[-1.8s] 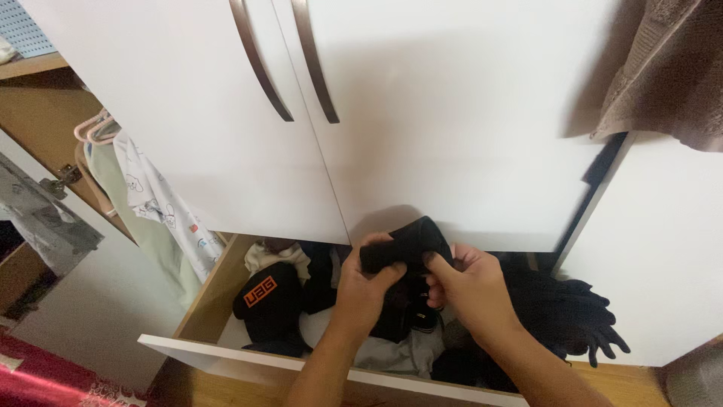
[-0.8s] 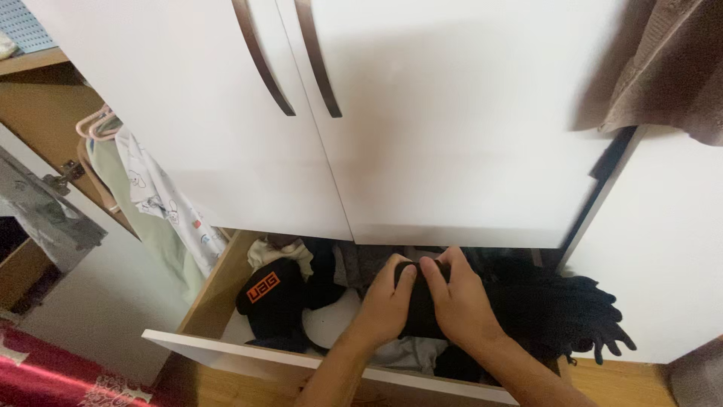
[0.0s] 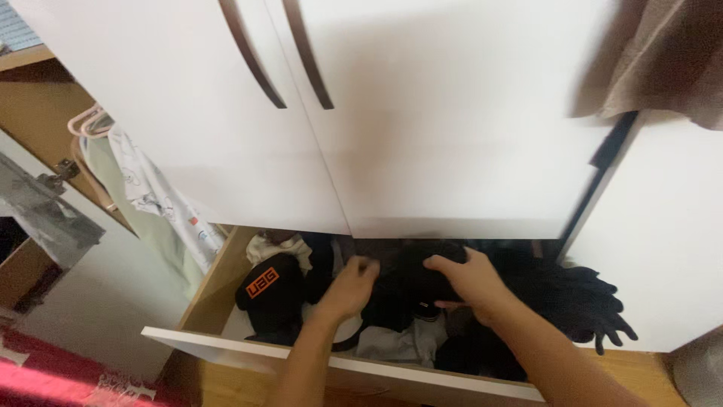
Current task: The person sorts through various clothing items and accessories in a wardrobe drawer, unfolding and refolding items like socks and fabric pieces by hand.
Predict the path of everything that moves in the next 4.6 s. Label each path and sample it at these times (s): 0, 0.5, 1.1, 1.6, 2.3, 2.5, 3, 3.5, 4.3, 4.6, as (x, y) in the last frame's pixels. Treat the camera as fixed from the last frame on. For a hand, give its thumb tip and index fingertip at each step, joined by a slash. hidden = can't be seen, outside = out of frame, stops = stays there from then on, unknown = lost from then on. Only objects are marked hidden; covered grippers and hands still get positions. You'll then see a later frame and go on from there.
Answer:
folded black fabric band: (423, 275) (381, 303) (369, 308) (321, 253) (211, 267) (215, 283) (218, 300) (223, 298) (240, 299) (241, 290)
black brace with orange logo: (271, 294) (271, 294) (271, 294) (271, 294) (271, 294) (264, 277) (262, 278) (268, 275) (293, 288) (299, 285)
left hand: (371, 270)/(365, 265) (331, 288)/(338, 283) (337, 289)/(339, 283) (333, 246)/(340, 247) (231, 274)/(209, 253) (235, 293)/(218, 271) (239, 297)/(228, 286) (238, 291)/(227, 284) (262, 281)/(237, 266) (272, 254)/(267, 241)
right hand: (426, 261)/(429, 260) (384, 313)/(397, 280) (368, 320)/(389, 288) (336, 244)/(346, 256) (283, 315)/(288, 290) (277, 331)/(265, 307) (285, 328)/(290, 313) (284, 279)/(296, 270) (328, 285)/(340, 290) (343, 289)/(350, 293)

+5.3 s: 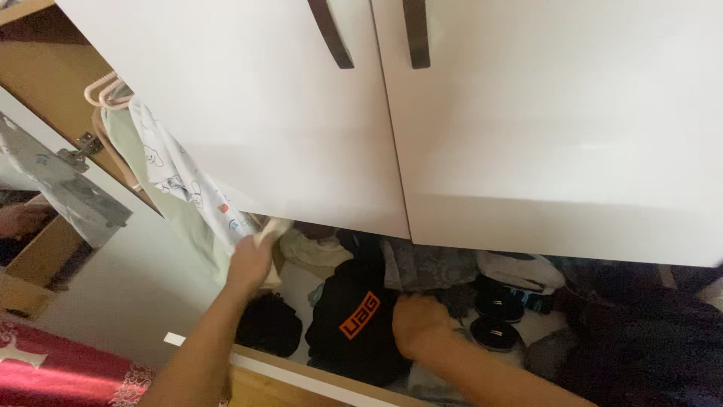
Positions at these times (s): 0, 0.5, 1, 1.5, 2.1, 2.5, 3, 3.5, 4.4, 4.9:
black brace with orange logo: (357, 322) (328, 345) stops
plain cream fabric sleeve: (264, 249) (360, 307) (378, 313) (355, 315) (413, 313) (427, 292) (401, 304) (381, 338) (439, 321) (405, 347)
plain cream fabric sleeve: (316, 251) (316, 251) (299, 243) (275, 280) (346, 250) (388, 292) (384, 320) (371, 362) (443, 348) (403, 369)
dark navy sock: (364, 249) (364, 249) (364, 249) (309, 240) (316, 266) (325, 303) stops
left hand: (268, 234)/(264, 241) (333, 282)/(341, 285) (330, 256)/(325, 249) (282, 246)/(263, 271) (335, 217)/(348, 229) (375, 260)/(402, 260) (373, 273)/(373, 239) (313, 248)/(334, 249) (407, 301)/(424, 277) (378, 270)/(397, 261)
right hand: (410, 339)/(414, 310) (368, 290)/(365, 297) (362, 296)/(367, 299) (347, 297)/(344, 283) (412, 229)/(393, 248) (431, 203)/(408, 220) (384, 275)/(415, 258) (415, 393)/(407, 371) (439, 293)/(417, 308) (400, 326)/(398, 346)

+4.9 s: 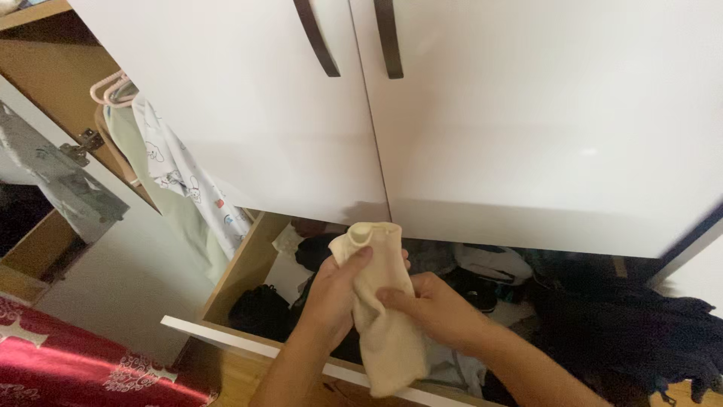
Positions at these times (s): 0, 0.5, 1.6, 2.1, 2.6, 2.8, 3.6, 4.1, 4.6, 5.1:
plain cream fabric sleeve: (384, 308) (401, 279) (394, 290) (389, 281) (389, 278) (391, 279) (393, 278) (424, 268) (422, 296) (422, 347)
plain cream fabric sleeve: (375, 308) (394, 284) (386, 299) (382, 290) (381, 287) (383, 287) (384, 288) (415, 274) (414, 303) (417, 353)
wide beige textured sleeve: (287, 241) (287, 241) (287, 241) (287, 241) (287, 241) (301, 234) (264, 227) (302, 274) hidden (309, 289)
wide beige textured sleeve: hidden hidden hidden hidden (329, 238) (332, 241) (294, 255) (370, 292) (350, 279) (332, 275)
dark navy sock: (315, 251) (315, 251) (315, 251) (337, 244) (355, 254) (355, 254) hidden hidden hidden hidden
left hand: (363, 246)/(380, 241) (390, 275)/(402, 270) (324, 240)/(322, 237) (329, 252)/(321, 244) (328, 236)/(325, 240) (296, 233)/(298, 240) (265, 239)/(276, 240) (331, 291)/(328, 280) (318, 278)/(352, 265) (277, 252)/(295, 250)
right hand: (382, 295)/(381, 314) (413, 258)/(401, 254) (402, 290)/(400, 304) (402, 282)/(404, 302) (402, 279)/(403, 298) (402, 280)/(405, 301) (404, 277)/(391, 287) (447, 261)/(415, 263) (443, 269)/(405, 272) (427, 338)/(431, 341)

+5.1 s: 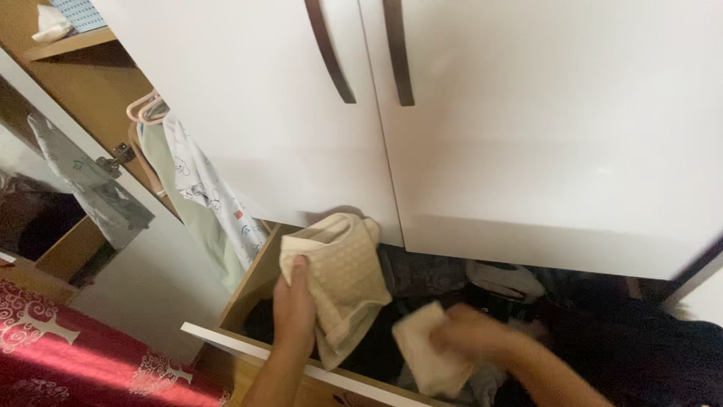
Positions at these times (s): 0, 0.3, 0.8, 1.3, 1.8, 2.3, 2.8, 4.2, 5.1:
plain cream fabric sleeve: (432, 348) (473, 387) stops
plain cream fabric sleeve: (427, 353) (467, 391) stops
wide beige textured sleeve: (339, 283) (362, 283) (412, 326) (404, 302) hidden hidden outside (449, 358) (437, 355)
wide beige textured sleeve: (348, 278) (360, 272) (409, 287) (395, 335) (395, 335) (395, 335) (395, 335) (401, 319) (403, 317)
left hand: (297, 256)/(313, 254) (294, 259)/(318, 251) (360, 281)/(348, 266) (319, 252)/(330, 279) (385, 288)/(392, 312) (358, 289)/(350, 288) (400, 326)/(399, 320) (369, 262)/(362, 272) (375, 274)/(368, 269)
right hand: (437, 341)/(441, 345) (448, 343)/(464, 320) (419, 327)/(431, 295) (427, 287)/(429, 301) (430, 272)/(417, 277) (416, 282)/(413, 277) (428, 283)/(417, 286) (409, 299)/(400, 291) (429, 297)/(423, 265)

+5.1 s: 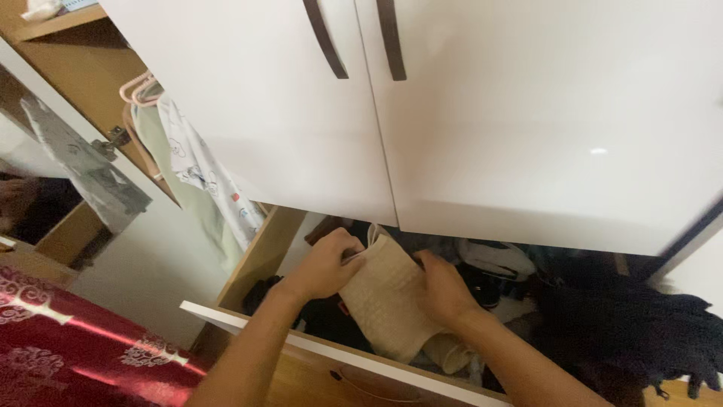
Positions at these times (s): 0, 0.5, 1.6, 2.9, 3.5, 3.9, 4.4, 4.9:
plain cream fabric sleeve: (451, 352) (451, 352) (451, 352) (451, 352) (451, 352) (451, 352) (389, 281) (419, 323)
plain cream fabric sleeve: (446, 356) (446, 356) (446, 356) (446, 356) (446, 356) (446, 356) (391, 291) (420, 331)
wide beige textured sleeve: (386, 296) (395, 271) (400, 314) (300, 219) (323, 232) (314, 224) (306, 238) (306, 238)
wide beige textured sleeve: (393, 301) (402, 266) (404, 319) (304, 220) (324, 234) (315, 227) (304, 244) (304, 244)
left hand: (366, 258)/(360, 254) (358, 246)/(364, 229) (370, 285)/(373, 229) (300, 227)/(289, 212) (339, 226)/(318, 201) (339, 237)/(324, 208) (364, 282)/(354, 277) (438, 300)/(422, 296)
right hand: (420, 282)/(415, 251) (408, 255)/(410, 251) (402, 327)/(401, 310) (380, 310)/(382, 315) (444, 271)/(448, 272) (427, 300)/(449, 282) (441, 319)/(438, 293) (432, 290)/(422, 282)

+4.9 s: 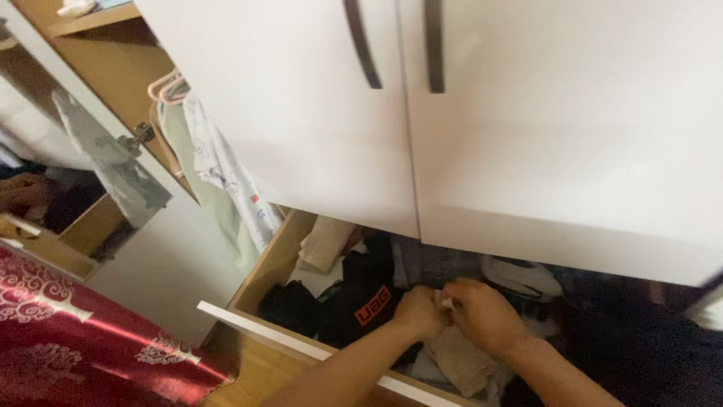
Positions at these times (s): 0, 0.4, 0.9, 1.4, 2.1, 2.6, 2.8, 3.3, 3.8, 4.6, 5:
plain cream fabric sleeve: (461, 350) (449, 319) (484, 322) (480, 313) (491, 339) (369, 268) (324, 240) (327, 231) (318, 230) stops
plain cream fabric sleeve: (459, 357) (455, 332) (496, 341) (493, 331) (499, 352) (371, 275) (325, 247) (328, 237) (317, 237) stops
small rust-brown pad: (345, 231) (345, 231) (345, 231) (345, 231) (345, 231) (345, 231) (345, 231) (345, 231) (347, 218) (386, 309) (397, 290)
left hand: (459, 317)/(440, 311) (421, 273)/(430, 259) (449, 273)/(455, 269) (440, 268)/(441, 247) (440, 295)/(457, 290) (360, 264)/(367, 261) (311, 226)/(308, 217) (333, 237)/(329, 217) (362, 233)/(356, 226) (371, 270)/(381, 277) (362, 237)/(358, 224)
right hand: (455, 307)/(444, 297) (450, 288)/(464, 258) (470, 278)/(456, 256) (459, 289)/(439, 257) (475, 278)/(476, 285) (425, 298)/(427, 292) (420, 318)/(414, 316) (416, 323)/(413, 325) (411, 322)/(410, 325) (401, 310)/(400, 308) (410, 295)/(412, 295)

